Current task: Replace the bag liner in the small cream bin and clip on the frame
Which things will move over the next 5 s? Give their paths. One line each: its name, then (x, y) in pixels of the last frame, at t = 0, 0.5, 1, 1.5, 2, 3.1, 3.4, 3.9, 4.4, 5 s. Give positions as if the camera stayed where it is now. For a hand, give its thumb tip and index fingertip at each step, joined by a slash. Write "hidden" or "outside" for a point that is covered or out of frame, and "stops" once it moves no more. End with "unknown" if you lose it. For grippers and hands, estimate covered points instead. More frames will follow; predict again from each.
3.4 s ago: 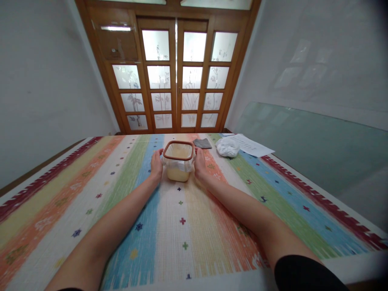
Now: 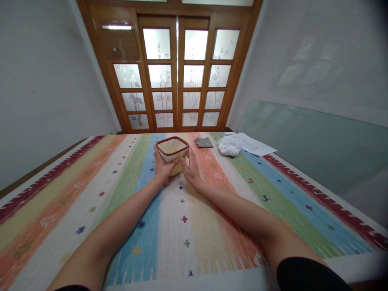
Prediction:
small cream bin: (173, 158) (180, 161) (174, 164) (174, 165) (177, 164) (178, 162) (172, 155) (188, 165) (187, 167) (175, 155)
brown clip-on frame: (172, 145) (180, 145) (174, 149) (175, 150) (178, 150) (178, 150) (172, 147) (193, 162) (193, 167) (177, 152)
white bag liner: (173, 157) (180, 156) (174, 161) (174, 162) (176, 163) (178, 161) (172, 160) (182, 166) (184, 168) (171, 160)
left hand: (180, 159)/(154, 144) (173, 157)/(169, 149) (159, 148)/(161, 151) (158, 147)/(161, 142) unknown
right hand: (181, 160)/(188, 145) (191, 152)/(193, 141) unknown

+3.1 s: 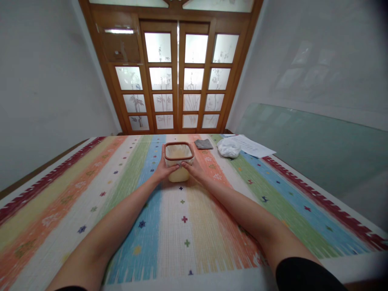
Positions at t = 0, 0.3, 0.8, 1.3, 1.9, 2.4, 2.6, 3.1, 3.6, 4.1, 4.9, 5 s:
small cream bin: (178, 163) (172, 156) (188, 166) (187, 168) (175, 156) (175, 155) (172, 158) (197, 155) (207, 149) (209, 145) stops
brown clip-on frame: (179, 151) (173, 148) (193, 163) (193, 168) (177, 153) (176, 152) (172, 147) (200, 140) (211, 136) stops
white bag liner: (178, 162) (172, 160) (182, 167) (184, 169) (172, 161) (170, 160) (171, 158) (194, 148) (206, 143) (207, 141) (211, 141) (211, 141)
left hand: (179, 165)/(166, 144) (176, 164)/(158, 140) (189, 180)/(182, 149) (187, 180)/(188, 155) (180, 169)/(163, 143) (180, 168)/(162, 142) (177, 162)/(154, 141) (177, 169)/(176, 158) (177, 171)/(178, 163) (176, 172)/(176, 164) stops
right hand: (181, 162)/(178, 149) (194, 153)/(191, 145) (185, 161)/(185, 166) unknown

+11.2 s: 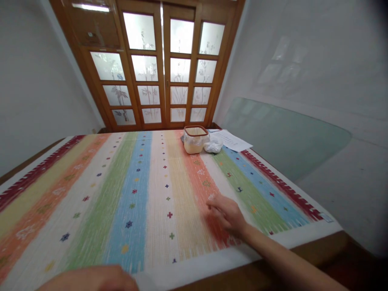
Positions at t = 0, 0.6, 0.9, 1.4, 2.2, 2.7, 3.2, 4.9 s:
small cream bin: (195, 142) (195, 142) (195, 142) (185, 147) (165, 159) (166, 157) (164, 157) (162, 156)
brown clip-on frame: (196, 131) (196, 131) (196, 131) (189, 135) (166, 143) (170, 126) (191, 154) (188, 154)
white bag liner: (195, 139) (195, 139) (195, 139) (184, 142) (162, 157) (166, 154) (164, 155) (162, 145)
right hand: (216, 209)/(208, 209) (179, 168)/(177, 167) (184, 157)/(181, 156) (181, 140)/(181, 139) (159, 153)/(160, 154) (175, 133)/(174, 133) (183, 155)/(186, 157) unknown

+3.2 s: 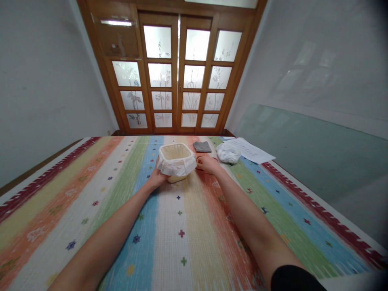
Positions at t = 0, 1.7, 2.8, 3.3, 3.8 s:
white bag liner: (176, 162) (175, 153) (173, 146) (175, 159) (119, 180)
left hand: (173, 173)/(167, 158) (164, 152)/(165, 143) (169, 149)/(170, 146) (154, 143)/(167, 144) (81, 130)/(104, 132)

